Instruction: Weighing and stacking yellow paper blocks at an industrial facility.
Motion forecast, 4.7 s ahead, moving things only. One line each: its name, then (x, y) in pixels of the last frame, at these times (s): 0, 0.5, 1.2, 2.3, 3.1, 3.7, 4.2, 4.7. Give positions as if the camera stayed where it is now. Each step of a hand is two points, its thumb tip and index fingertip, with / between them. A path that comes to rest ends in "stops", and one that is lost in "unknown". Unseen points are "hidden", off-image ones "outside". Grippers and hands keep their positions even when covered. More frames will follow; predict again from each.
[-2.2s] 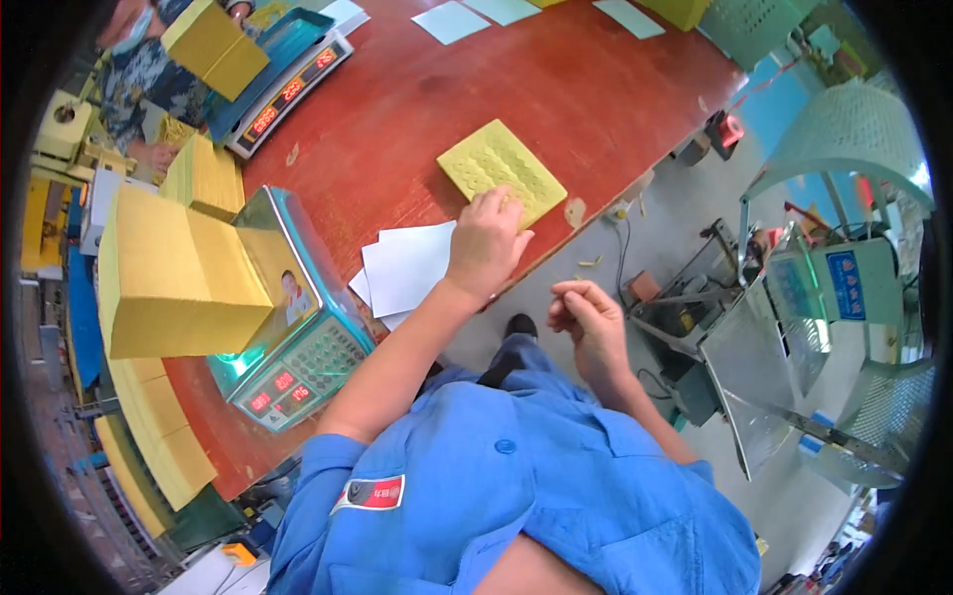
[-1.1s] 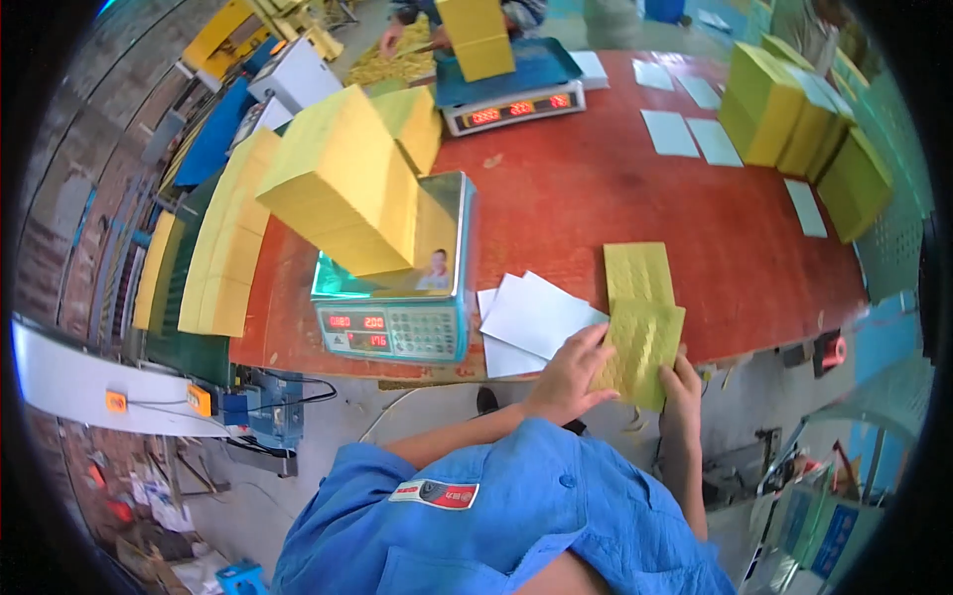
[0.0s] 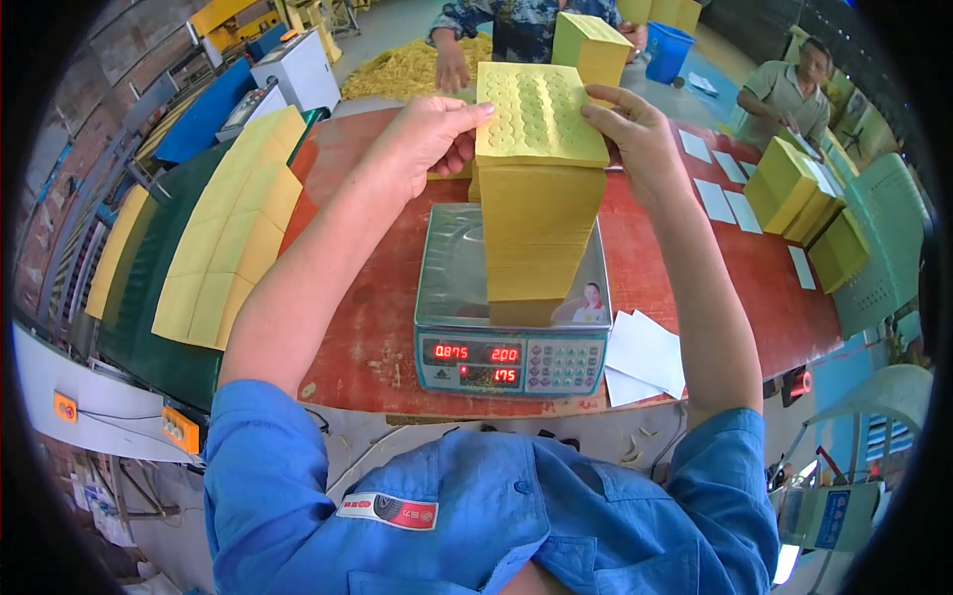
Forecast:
tall yellow paper stack: (539, 216) (539, 216) (539, 216) (536, 213) (513, 233) (750, 266) (817, 234) (817, 246)
left hand: (493, 108)/(479, 138) (498, 118)/(484, 147) (420, 151)/(430, 197) (467, 103)/(491, 131) (435, 187)/(452, 204) (736, 231)/(726, 236) (836, 218)/(826, 223) (839, 240)/(823, 241)
right hand: (587, 108)/(588, 94) (591, 118)/(592, 105) (636, 163)/(630, 151) (580, 160)/(555, 168) (569, 345)/(548, 345) (774, 318)/(754, 315) (825, 274)/(815, 270) (818, 302)/(817, 299)

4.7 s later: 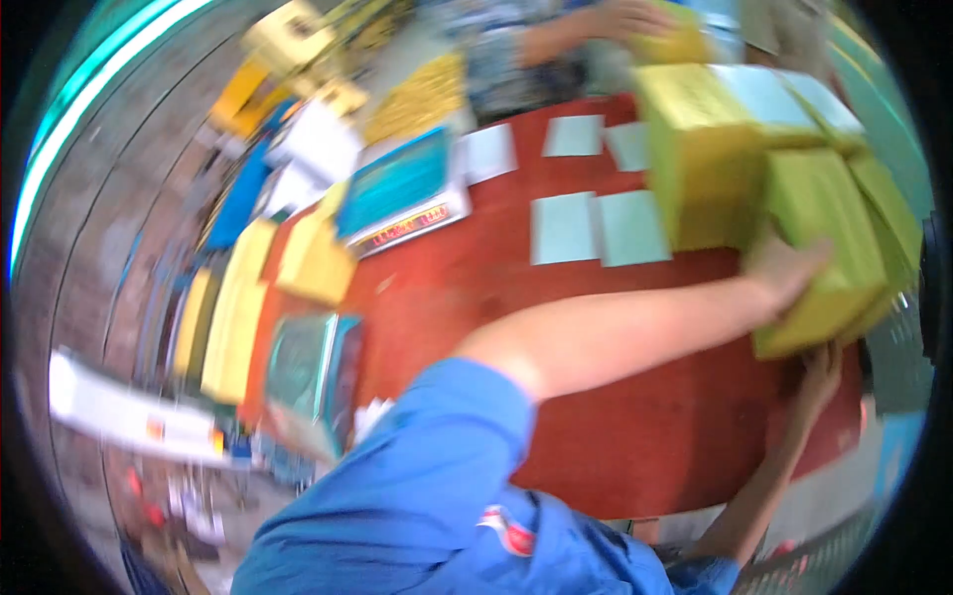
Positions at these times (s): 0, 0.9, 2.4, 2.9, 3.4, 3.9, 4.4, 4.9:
large yellow paper block: (317, 260) (317, 260) (340, 257) (355, 250) (326, 262) stops
yellow paper block: hidden (308, 251) (308, 251) (308, 251) (319, 251) (334, 266) (280, 391) (284, 395)
left hand: (832, 252)/(809, 250) (247, 344)/(261, 340) (313, 275)/(337, 264) (327, 269)/(348, 264) (293, 226)/(301, 232) (322, 245)/(326, 232) (273, 377)/(270, 356) (252, 400)/(250, 389)
right hand: (829, 351)/(832, 340) (375, 390)/(387, 364) (361, 260)/(374, 260) (373, 241)/(385, 240) (315, 283)/(318, 270) (280, 386)/(273, 375) (268, 447)/(269, 443) (304, 453)/(314, 453)

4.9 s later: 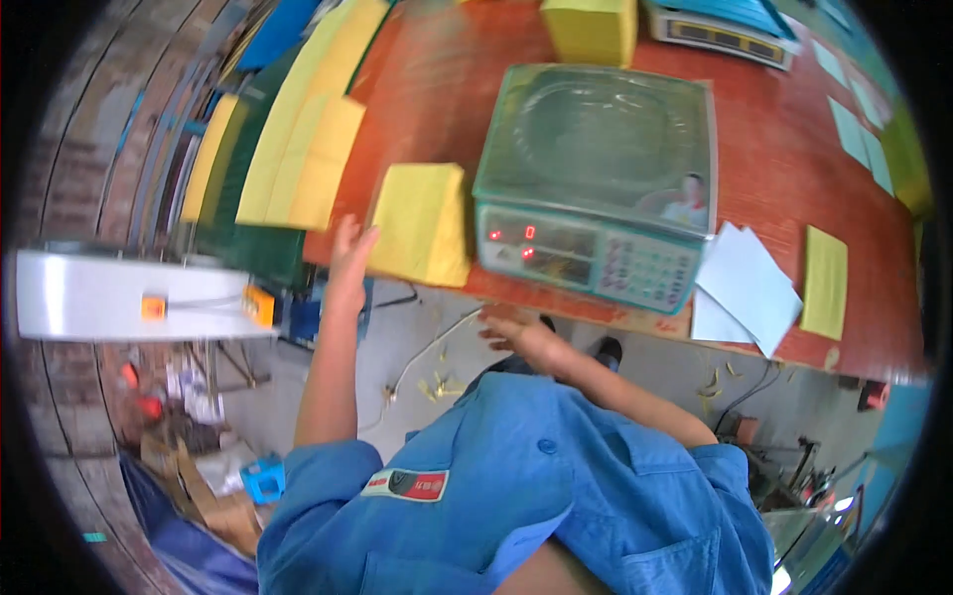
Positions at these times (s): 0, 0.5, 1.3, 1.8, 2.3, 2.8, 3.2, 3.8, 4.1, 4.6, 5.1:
yellow paper block: (420, 223) (438, 248) (390, 281) (384, 237) (410, 194) (403, 246) (405, 242) (407, 220) (403, 217) (406, 232) (406, 219)
left hand: (371, 231)/(355, 215) (403, 287)/(413, 276) (371, 310)/(394, 291) (335, 272)/(361, 245) (346, 229)/(380, 196) (375, 263)/(393, 249) (365, 267)/(380, 245) (357, 244)/(387, 226) (361, 244)/(381, 223) (370, 249)/(392, 230) (370, 246)/(394, 227)
right hand: (486, 321)/(479, 320) (468, 337)/(459, 333) (402, 303)/(397, 255) (440, 261)/(442, 217) (497, 257)/(483, 236) (484, 286)/(463, 277) (424, 308)/(417, 298) (445, 313)/(443, 298) (455, 305)/(455, 287) (199, 202)/(196, 181) (370, 292)/(365, 289)

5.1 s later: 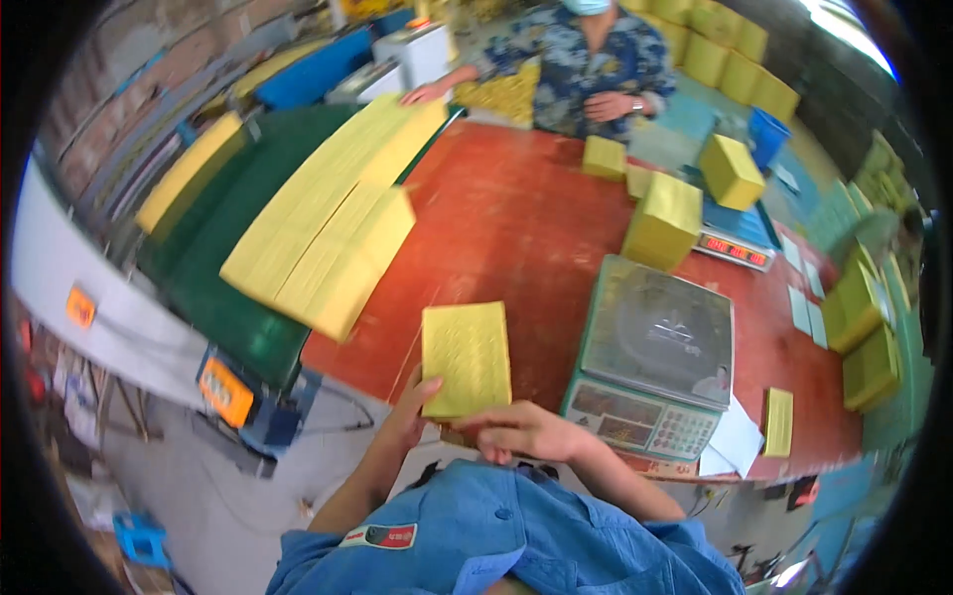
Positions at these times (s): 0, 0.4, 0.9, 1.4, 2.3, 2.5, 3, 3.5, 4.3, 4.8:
yellow paper block: (466, 360) (467, 368) (414, 423) (308, 420) (223, 301) (215, 308) stops
yellow paper block: (331, 290) (331, 290) (331, 290) (331, 290) (331, 290) (331, 290) (331, 293) (401, 389) (708, 311) (691, 322)
left hand: (436, 381)/(449, 364) (439, 387)/(454, 367) (392, 464)/(410, 440) (275, 471)/(288, 443) (196, 313)/(195, 321) (227, 276)/(224, 264) (335, 284)/(327, 260) (398, 400)/(404, 355) (686, 301)/(701, 297) (588, 407)/(623, 424)
right hand: (479, 443)/(455, 435) (534, 452)/(519, 446) (513, 476)/(501, 466) (535, 471)/(526, 463) (453, 440)/(449, 433) (427, 423)/(422, 417) (396, 431)/(391, 429) (426, 459)/(418, 432) (750, 319)/(747, 293) (708, 323)/(706, 297)

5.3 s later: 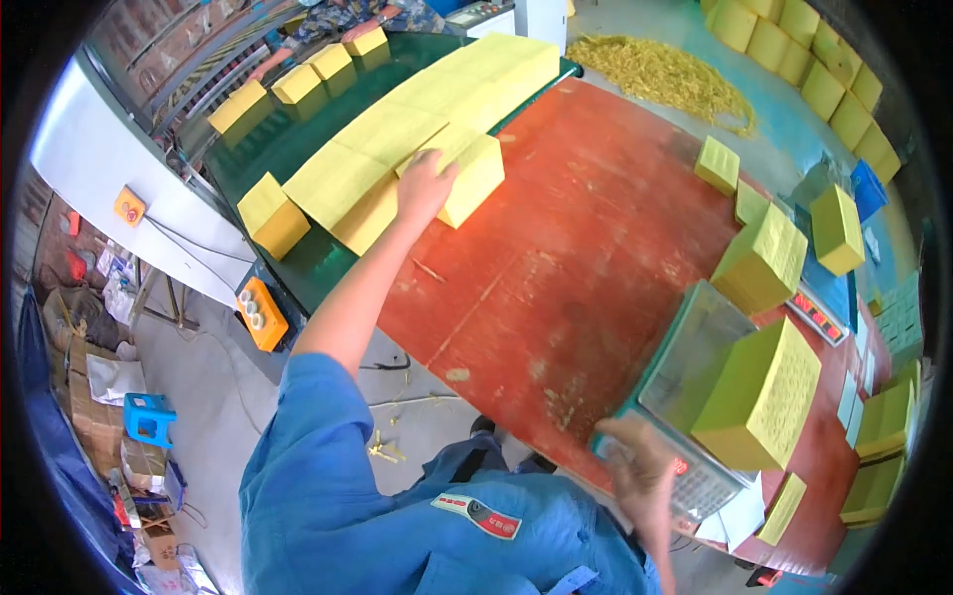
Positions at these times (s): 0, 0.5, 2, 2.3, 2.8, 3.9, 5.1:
yellow paper block: (759, 394) (759, 394) (759, 394) (759, 394) (759, 394) (733, 393) (746, 394)
yellow paper block: (459, 174) (523, 283) (560, 402) (817, 377) (811, 376) (789, 360) (814, 364)
left hand: (456, 168)/(437, 152) (513, 314)/(548, 261) (483, 423)/(501, 381) (825, 349)/(810, 335) (838, 353)/(808, 327) (767, 296)/(767, 298) (600, 411)/(612, 428)
right hand: (616, 454)/(614, 433) (556, 407)/(561, 376) (629, 455)/(628, 417) (843, 394)/(820, 377) (832, 380)/(814, 369) (822, 376)/(803, 351) (722, 536)/(712, 515)

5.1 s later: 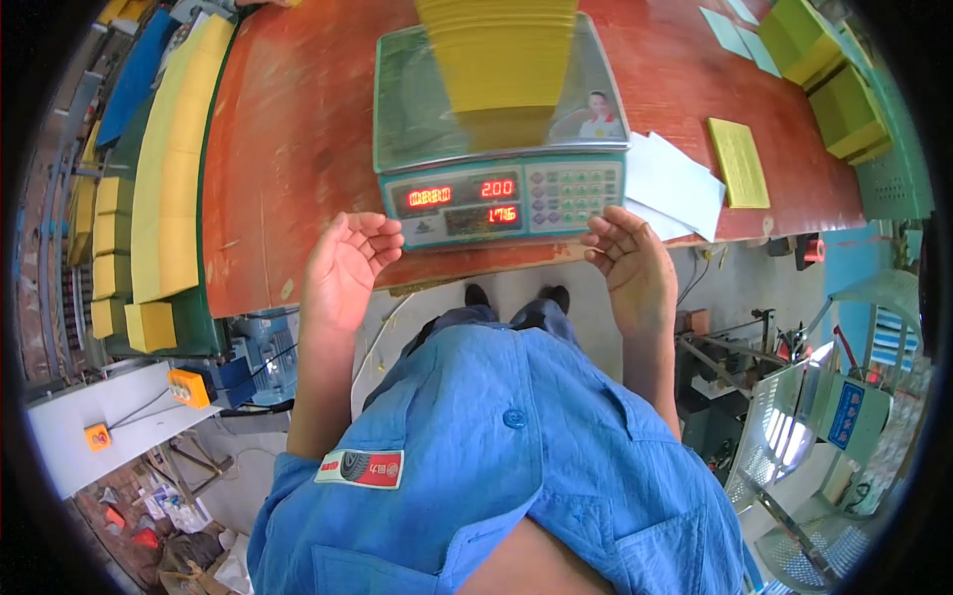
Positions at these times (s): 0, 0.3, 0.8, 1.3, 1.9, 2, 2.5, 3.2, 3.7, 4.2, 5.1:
thin sheaf of yellow paper: (739, 164) (739, 164) (741, 202) (766, 202) outside outside outside stops
left hand: (336, 221)/(376, 222) (629, 208)/(633, 223) (724, 187)/(728, 155) (743, 202)/(733, 210) outside outside outside outside (248, 41)/(259, 58) (241, 109)/(256, 121) outside
right hand: (648, 227)/(608, 213) (717, 244)/(694, 227) (766, 273)/(754, 261) (785, 237)/(775, 217) outside outside outside outside (648, 3)/outside (601, 50)/(584, 29) (601, 17)/outside

